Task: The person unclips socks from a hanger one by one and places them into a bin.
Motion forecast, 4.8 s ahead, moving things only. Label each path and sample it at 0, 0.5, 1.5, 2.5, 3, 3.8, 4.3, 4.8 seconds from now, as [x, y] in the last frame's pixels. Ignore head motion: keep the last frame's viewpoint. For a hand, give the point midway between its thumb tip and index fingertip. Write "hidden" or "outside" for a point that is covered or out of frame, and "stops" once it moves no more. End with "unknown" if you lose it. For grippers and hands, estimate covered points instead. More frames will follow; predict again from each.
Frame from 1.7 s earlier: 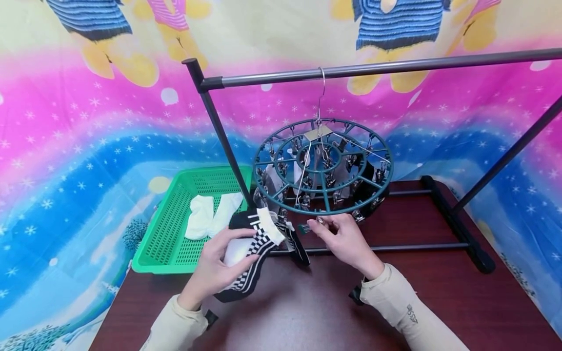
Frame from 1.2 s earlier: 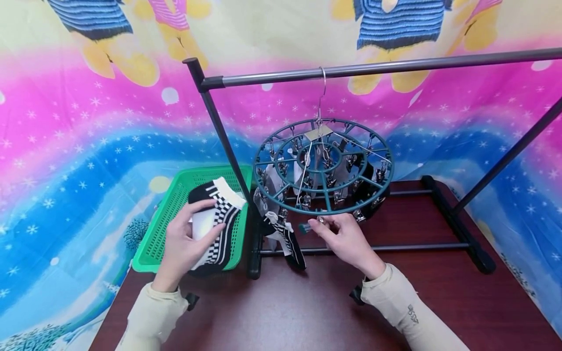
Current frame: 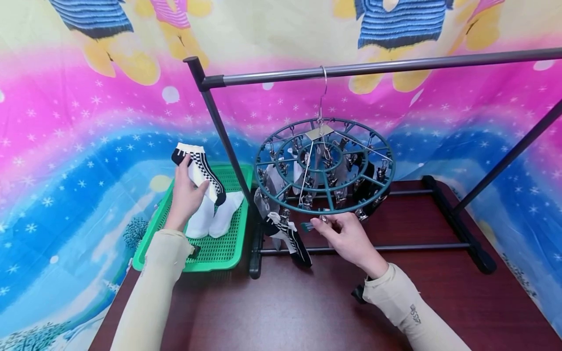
black and white checkered sock: [199, 173] [215, 174] [216, 185] [219, 201] stops
left hand: [199, 166] [212, 171] [212, 182] [209, 211] [208, 209] [217, 214] [228, 201] [263, 227]

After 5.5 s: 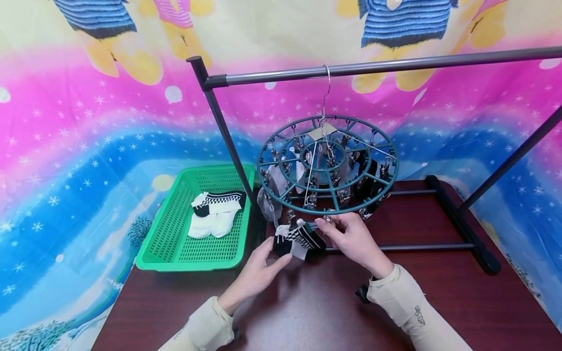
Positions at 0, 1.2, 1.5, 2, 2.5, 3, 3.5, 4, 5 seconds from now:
black and white checkered sock: [298, 240] [272, 261] [271, 261] [267, 253] [265, 253] [267, 254] [270, 252] [269, 252] [261, 252]
left hand: [294, 250] [260, 247] [273, 255] [277, 262] [275, 260] [277, 261] [279, 262] [278, 262] [269, 264]
right hand: [322, 229] [326, 226] [325, 225] [323, 230] [293, 234] [291, 224] [298, 228] [298, 227] [298, 223]

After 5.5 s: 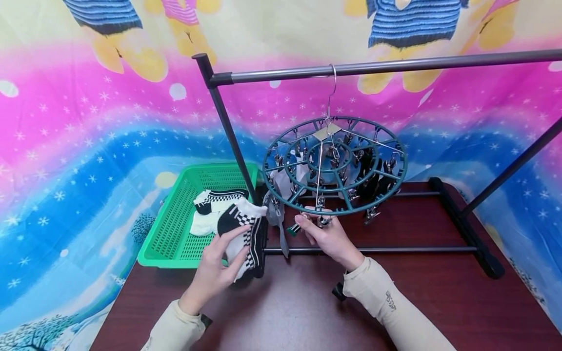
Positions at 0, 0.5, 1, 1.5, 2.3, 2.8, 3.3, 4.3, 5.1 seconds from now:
black and white checkered sock: [243, 236] [215, 208] [206, 198] [217, 196] [216, 203] [220, 212] [224, 222] stops
left hand: [250, 239] [219, 209] [211, 191] [225, 187] [228, 197] unknown

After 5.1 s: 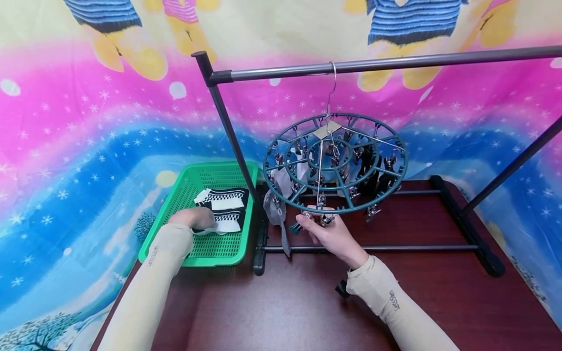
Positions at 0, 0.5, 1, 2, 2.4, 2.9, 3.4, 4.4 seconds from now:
left hand: [216, 228] [224, 224] [221, 257] [218, 257] [217, 257] [218, 257] [217, 257] [316, 250]
right hand: [307, 225] [308, 224] [310, 225] [344, 223] [360, 217] [373, 213] stops

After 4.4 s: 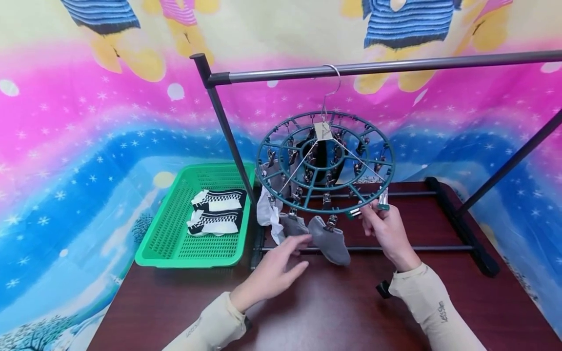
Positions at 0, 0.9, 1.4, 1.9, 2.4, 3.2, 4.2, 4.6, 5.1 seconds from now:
grey sock: [329, 242] [322, 258] [316, 256] [314, 256] [312, 259] [297, 252] [296, 252] [291, 253] [285, 253]
left hand: [313, 251] [323, 245] [316, 243] [314, 242] [312, 241] [295, 247] [292, 251] [289, 253] [280, 255]
right hand: [367, 212] [364, 213] [352, 220] [332, 223] [312, 226] [324, 230] [321, 228] [323, 221] [331, 225]

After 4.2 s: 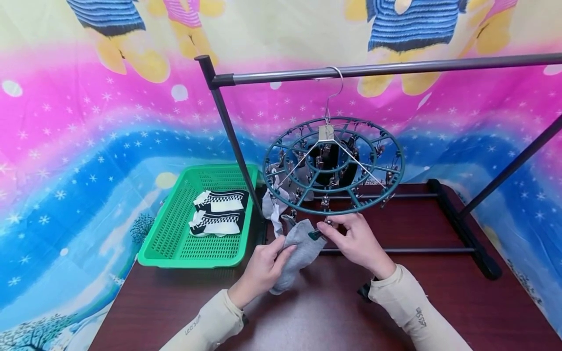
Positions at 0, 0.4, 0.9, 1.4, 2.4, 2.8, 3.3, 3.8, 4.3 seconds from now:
grey sock: [298, 253] [293, 254] [287, 255] [279, 251] [237, 221] [219, 202] [198, 194] [199, 196] [205, 206]
left hand: [294, 253] [291, 255] [282, 257] [275, 251] [234, 216] [214, 199] [197, 178] [201, 179] [208, 189]
right hand: [323, 230] [325, 223] [333, 227] [333, 227] [334, 227] [334, 227] [334, 227] [336, 228] [339, 229]

